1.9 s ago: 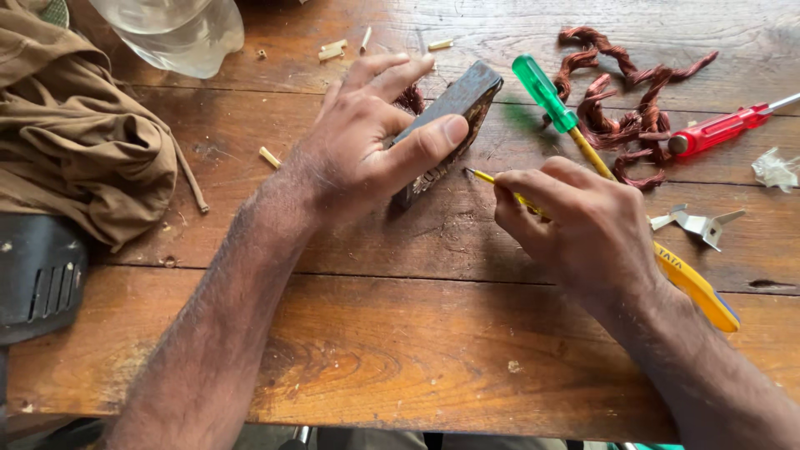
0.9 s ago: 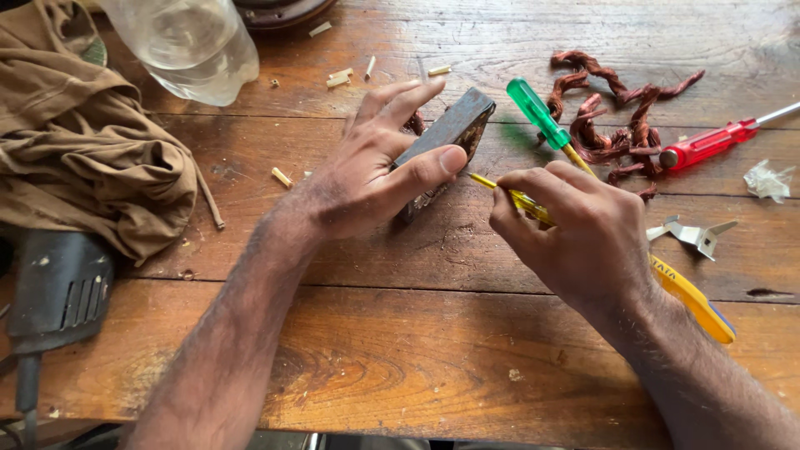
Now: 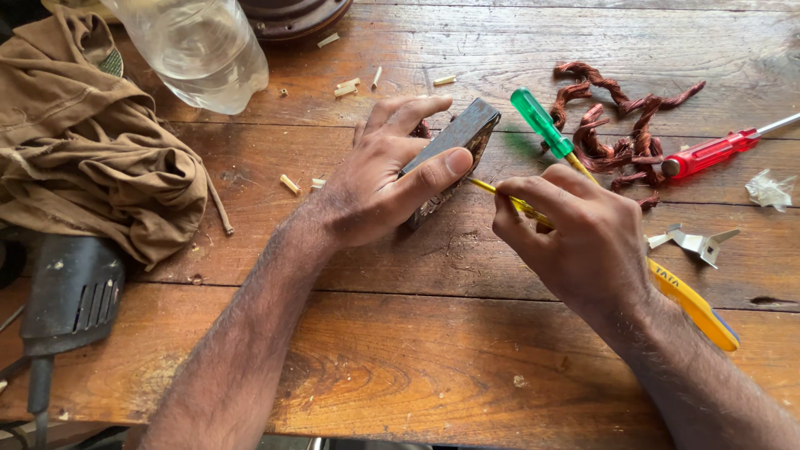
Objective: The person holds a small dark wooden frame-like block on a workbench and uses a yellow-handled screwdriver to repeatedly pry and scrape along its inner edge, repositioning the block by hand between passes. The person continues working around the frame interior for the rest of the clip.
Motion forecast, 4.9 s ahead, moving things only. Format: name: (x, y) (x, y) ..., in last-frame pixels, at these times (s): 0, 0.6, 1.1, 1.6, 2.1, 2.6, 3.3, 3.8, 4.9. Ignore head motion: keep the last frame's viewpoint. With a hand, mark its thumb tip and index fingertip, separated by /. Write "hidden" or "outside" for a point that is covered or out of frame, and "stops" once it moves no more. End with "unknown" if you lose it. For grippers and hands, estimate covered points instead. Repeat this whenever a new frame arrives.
small yellow screwdriver: (520, 204) (516, 202) (503, 198) (504, 192) (501, 195) (500, 195) (528, 192) (516, 200) (518, 199)
left hand: (457, 165)/(465, 150) (457, 166)/(462, 159) (454, 163)/(458, 155) (424, 142)/(434, 160) (437, 143)/(430, 177) (439, 145)/(433, 177) (427, 138)/(426, 172) (439, 148)/(452, 172) (444, 145)/(429, 192)
right hand: (498, 208)/(502, 188) (497, 210)/(499, 188) (488, 207)/(486, 182) (485, 197)/(486, 173) (490, 205)/(490, 186) (488, 202)/(486, 179) (507, 196)/(513, 177) (497, 208)/(504, 187) (498, 203)/(502, 184)

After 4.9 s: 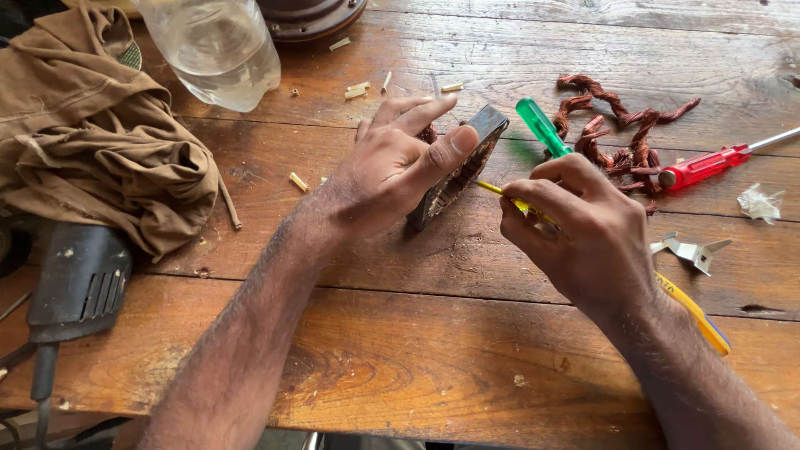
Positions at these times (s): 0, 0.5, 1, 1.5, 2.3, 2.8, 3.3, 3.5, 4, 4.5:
left hand: (456, 150)/(434, 196) (456, 148)/(460, 177) (456, 146)/(463, 175) (428, 127)/(437, 109) (448, 151)/(444, 178) (441, 141)/(438, 170) (442, 147)/(457, 162) (455, 138)/(462, 150) (464, 145)/(479, 101) (458, 142)/(482, 101)

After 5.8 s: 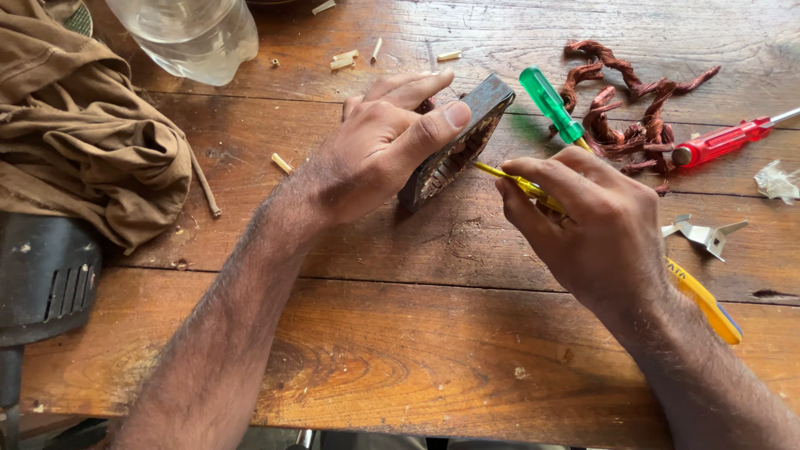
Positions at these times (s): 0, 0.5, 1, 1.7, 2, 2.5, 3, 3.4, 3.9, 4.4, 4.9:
small yellow screwdriver: (526, 186) (523, 187) (514, 189) (492, 171) (484, 168) (491, 167) (537, 177) (530, 186) (526, 184) stops
left hand: (453, 119)/(453, 143) (452, 119)/(460, 138) (451, 116)/(461, 150) (452, 123)/(459, 139) (456, 121)/(457, 126) (445, 109)/(432, 149) (423, 114)/(436, 144) (442, 103)/(438, 137) (441, 109)/(450, 133) (443, 108)/(458, 133) (440, 105)/(455, 113)
right hand: (500, 191)/(510, 167) (501, 192)/(509, 169) (496, 193)/(503, 175) (483, 189)/(491, 169) (479, 183)/(484, 163) (480, 176)/(484, 157) (515, 175)/(522, 156) (508, 183)/(513, 167) (503, 184)/(508, 165) stops

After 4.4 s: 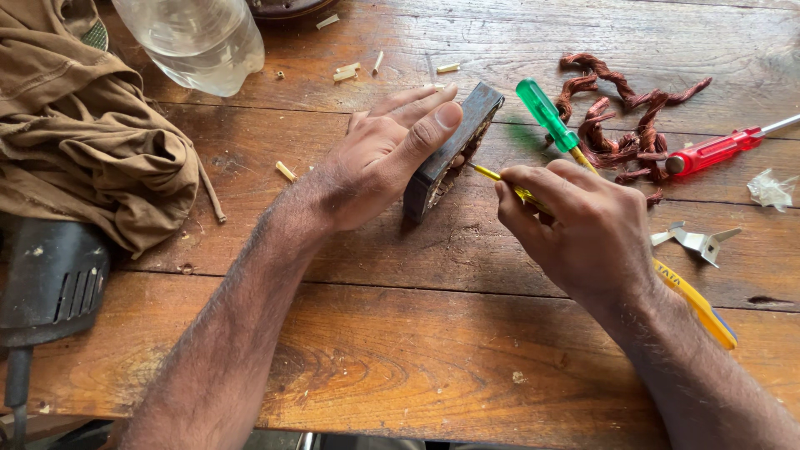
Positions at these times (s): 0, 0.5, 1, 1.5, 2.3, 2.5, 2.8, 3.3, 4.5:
left hand: (442, 119)/(457, 143) (438, 116)/(454, 124) (398, 84)/(436, 106) (432, 116)/(436, 133) (436, 125)/(456, 143) (430, 117)/(440, 155) (439, 128)/(445, 129) (442, 125)/(455, 152) (434, 123)/(443, 119)
right hand: (500, 192)/(505, 173) (498, 193)/(502, 173) (487, 178)/(492, 157) (498, 190)/(503, 173) (487, 177)/(492, 162) (501, 179)/(508, 166) (496, 189)/(503, 175) (492, 188)/(498, 172) (489, 186)/(496, 172)

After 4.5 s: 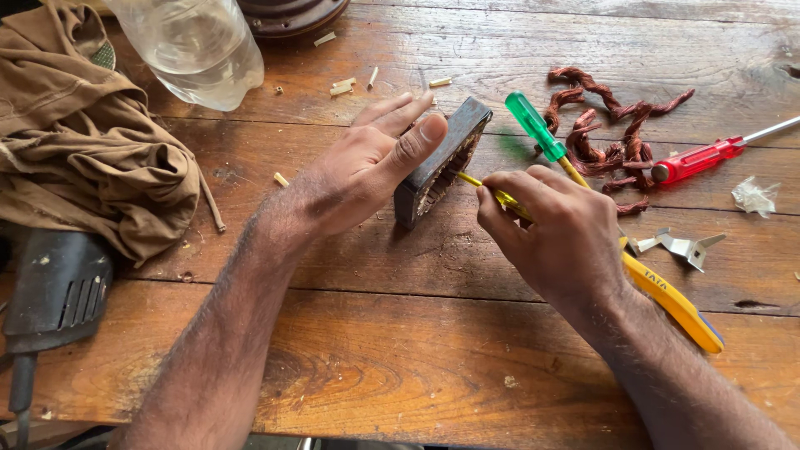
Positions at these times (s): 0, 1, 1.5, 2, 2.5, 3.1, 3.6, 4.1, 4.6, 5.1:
dark square frame block (motor stator): (442, 161) (441, 161) (438, 162) (426, 157) (424, 154) (450, 155) (448, 149) (452, 150) (460, 144) (458, 142)
small yellow screwdriver: (505, 199) (502, 190) (524, 179) (515, 187) (515, 197) (549, 179) (541, 210) (533, 210) (521, 210) (510, 211)
left hand: (424, 136)/(436, 132) (394, 108)/(423, 123) (432, 165)/(427, 123) (434, 153)/(430, 137) (429, 138)/(429, 147) (467, 187)/(473, 115) (469, 167)/(481, 107) (475, 171)/(477, 117) (459, 188)/(453, 105) (455, 189)/(447, 105)
right hand: (480, 196)/(486, 182) (477, 183)/(480, 167) (502, 172)/(509, 158) (494, 180)/(502, 170) (488, 192)/(492, 179) (531, 186)/(539, 154) (518, 209)/(524, 191) (509, 217)/(505, 179) (500, 217)/(501, 189) (492, 214)/(494, 190)

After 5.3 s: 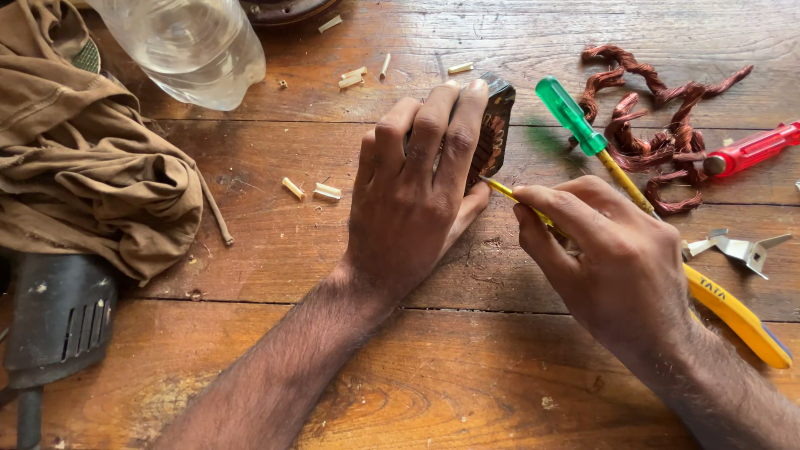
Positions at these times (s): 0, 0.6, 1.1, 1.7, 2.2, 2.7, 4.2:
small yellow screwdriver: (538, 212) (527, 211) (566, 210) hidden hidden hidden (553, 206)
left hand: (478, 188)/(472, 96) (479, 186)/(471, 97) (481, 179)/(469, 83) (473, 176)/(453, 86) (481, 175)/(464, 84) (491, 176)/(469, 76) (484, 185)/(465, 87)
right hand: (520, 219)/(520, 191) (516, 218)/(516, 189) (520, 214)/(518, 176) outside outside outside/(434, 444) (527, 209)/(532, 187)

